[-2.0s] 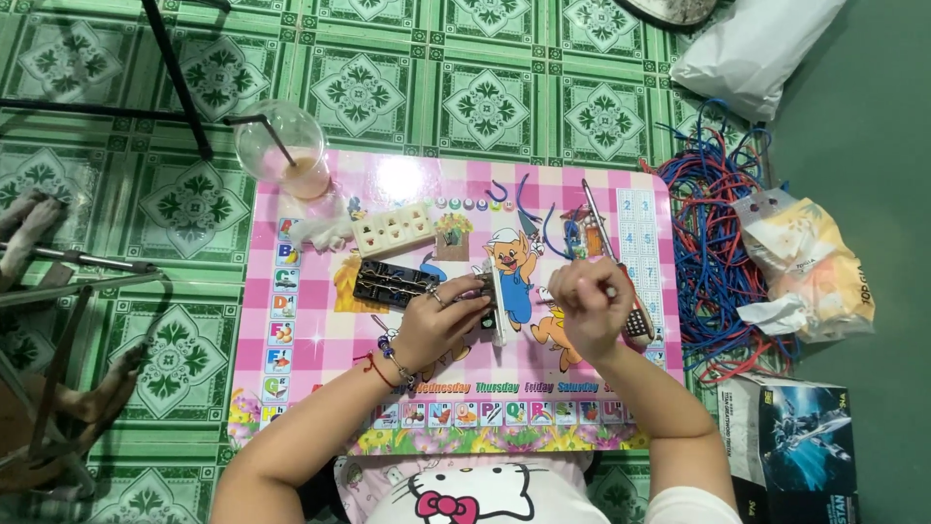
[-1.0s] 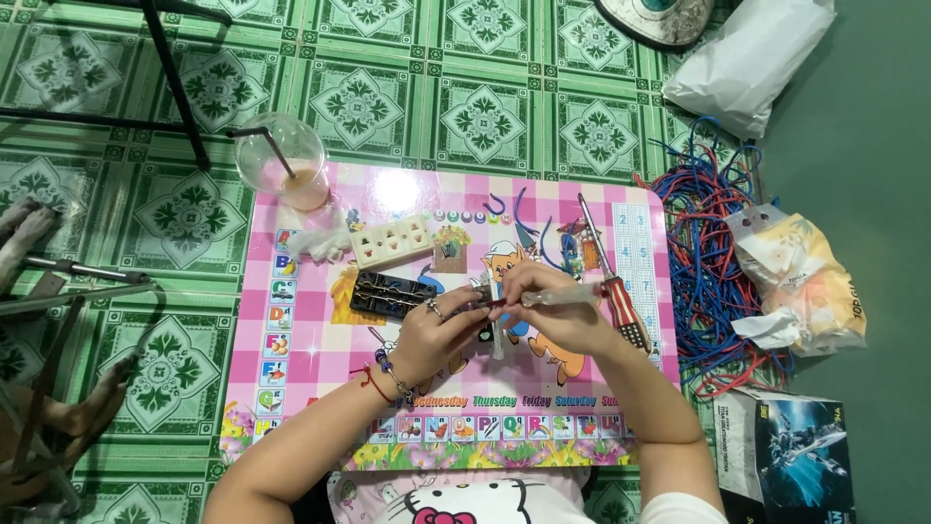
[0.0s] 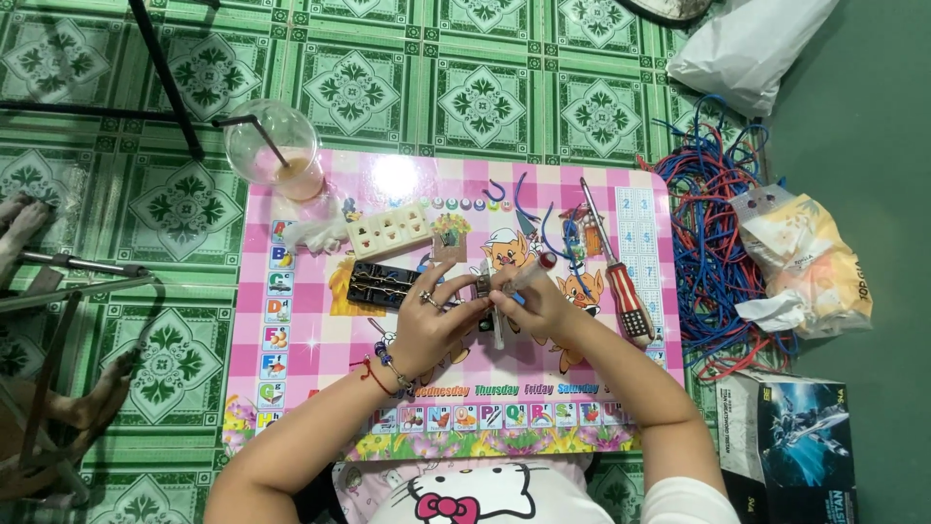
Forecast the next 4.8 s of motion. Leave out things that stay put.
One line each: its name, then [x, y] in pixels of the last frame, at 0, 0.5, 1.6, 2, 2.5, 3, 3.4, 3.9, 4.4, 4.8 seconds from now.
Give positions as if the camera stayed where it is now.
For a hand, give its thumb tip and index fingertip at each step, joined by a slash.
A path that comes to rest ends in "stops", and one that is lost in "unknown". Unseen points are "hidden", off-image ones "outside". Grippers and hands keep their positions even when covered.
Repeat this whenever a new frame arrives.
clear tester screwdriver with red cap: [527, 277] [527, 267] [522, 303] [519, 314] [516, 313] [509, 306] [490, 305] [530, 263] [524, 290] [525, 287]
right hand: [495, 293]/[493, 300] [493, 286]/[492, 291] [494, 303]/[495, 307] [493, 311]/[489, 307] [493, 316]/[490, 304] [486, 307]/[492, 309] [484, 309]/[487, 308] [493, 285]/[502, 287] [492, 296]/[504, 303] [492, 297]/[502, 302]

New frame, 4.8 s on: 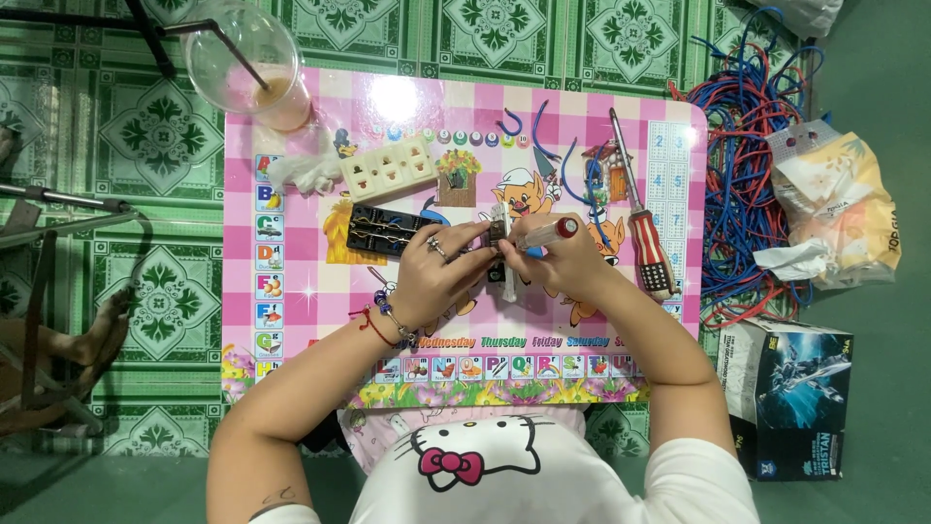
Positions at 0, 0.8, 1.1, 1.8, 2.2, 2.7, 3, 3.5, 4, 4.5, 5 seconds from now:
clear tester screwdriver with red cap: [543, 234] [536, 248] [535, 233] [544, 233] [540, 236] [542, 232] [539, 230] [583, 217] [527, 217] [529, 221] [529, 225]
right hand: [505, 244]/[516, 250] [503, 254]/[507, 251] [507, 250]/[510, 246] [513, 244]/[510, 238] [508, 247]/[509, 244] [510, 249]/[512, 245] [510, 250]/[511, 240] [529, 220]/[528, 233] [499, 235]/[517, 251] stops

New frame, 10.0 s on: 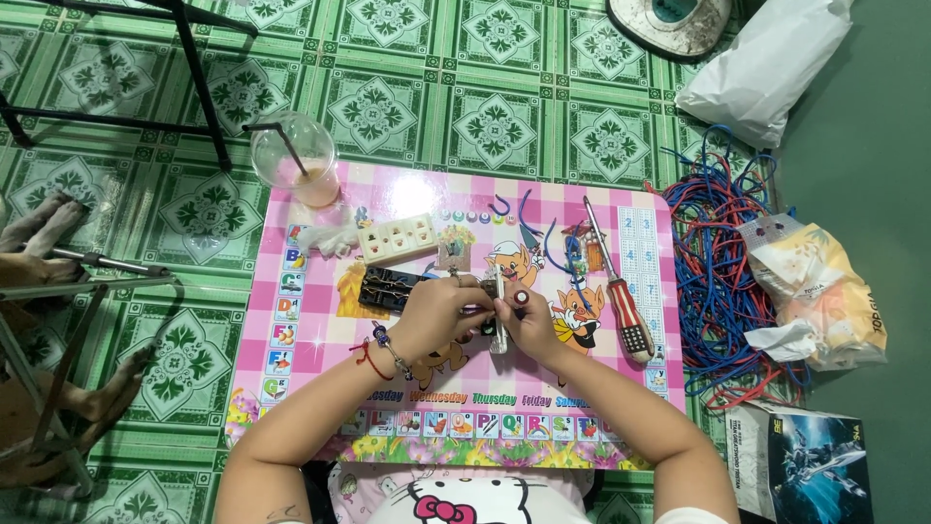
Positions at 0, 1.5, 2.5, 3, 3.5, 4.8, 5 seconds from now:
clear tester screwdriver with red cap: [521, 298] [521, 301] [521, 300] [521, 299] [521, 299] [560, 316] [553, 311]
right hand: [498, 296]/[509, 315] [498, 297]/[510, 315] [496, 297]/[509, 315] [496, 297]/[510, 315] [496, 296]/[511, 315] [516, 310]/[519, 317] [507, 306]/[508, 315]

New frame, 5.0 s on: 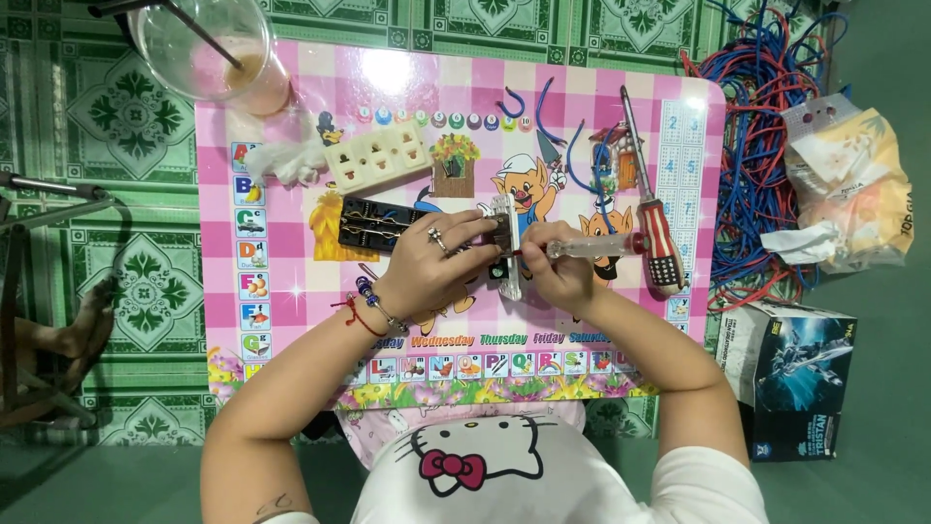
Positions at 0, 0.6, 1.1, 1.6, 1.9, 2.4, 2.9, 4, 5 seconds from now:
left hand: [499, 260]/[500, 250] [495, 261]/[499, 253] [494, 258]/[501, 249] [503, 264]/[501, 220] [578, 288]/[614, 218] [565, 251]/[599, 245] [552, 243]/[577, 230] [538, 238]/[568, 199] [506, 211]/[564, 185]
right hand: [524, 241]/[524, 250] [532, 248]/[528, 256] [520, 243]/[522, 250] [517, 243]/[519, 240] [497, 242]/[503, 241] [490, 277]/[492, 245] [482, 300]/[486, 243] [498, 300]/[488, 251] [497, 301]/[491, 221]

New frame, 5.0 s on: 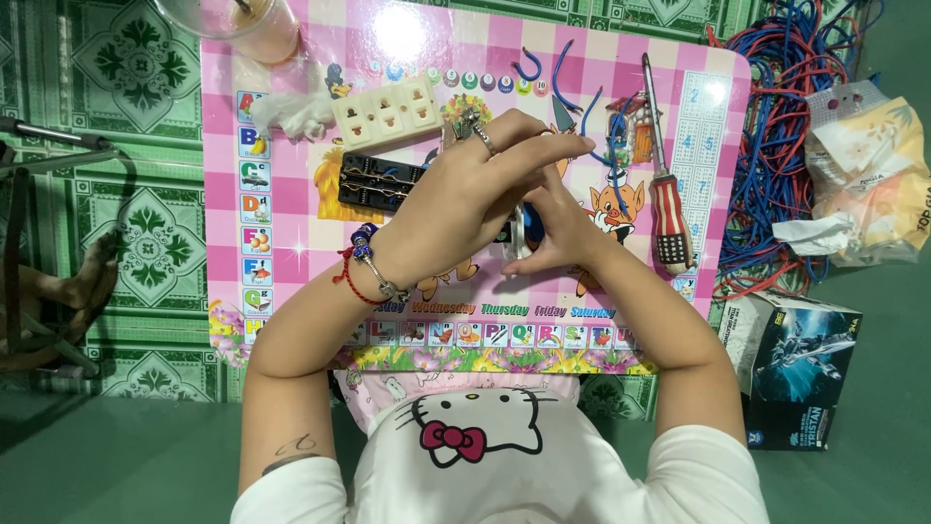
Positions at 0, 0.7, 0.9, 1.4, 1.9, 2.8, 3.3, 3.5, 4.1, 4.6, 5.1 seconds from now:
white switch and socket panel with dark back: [516, 230] [517, 240] hidden hidden hidden [509, 212] [502, 236] [505, 232] [512, 227] stops
clear tester screwdriver with red cap: hidden hidden hidden hidden hidden [544, 212] [547, 223] [548, 228] [551, 243] stops
left hand: [517, 174]/[581, 146] [532, 176]/[582, 169] [542, 215]/[598, 164] [509, 195]/[594, 179] [523, 213]/[603, 204] [519, 262]/[507, 170] [516, 286]/[508, 191] stops
right hand: [501, 272]/[500, 189] [500, 269]/[497, 220] [503, 262]/[496, 188] [501, 269]/[491, 178] [511, 246]/[522, 154] [547, 239]/[563, 228] [503, 226]/[506, 225] [506, 226]/[507, 230] [591, 121]/[585, 121] [590, 121]/[589, 117] [573, 135]/[575, 135]

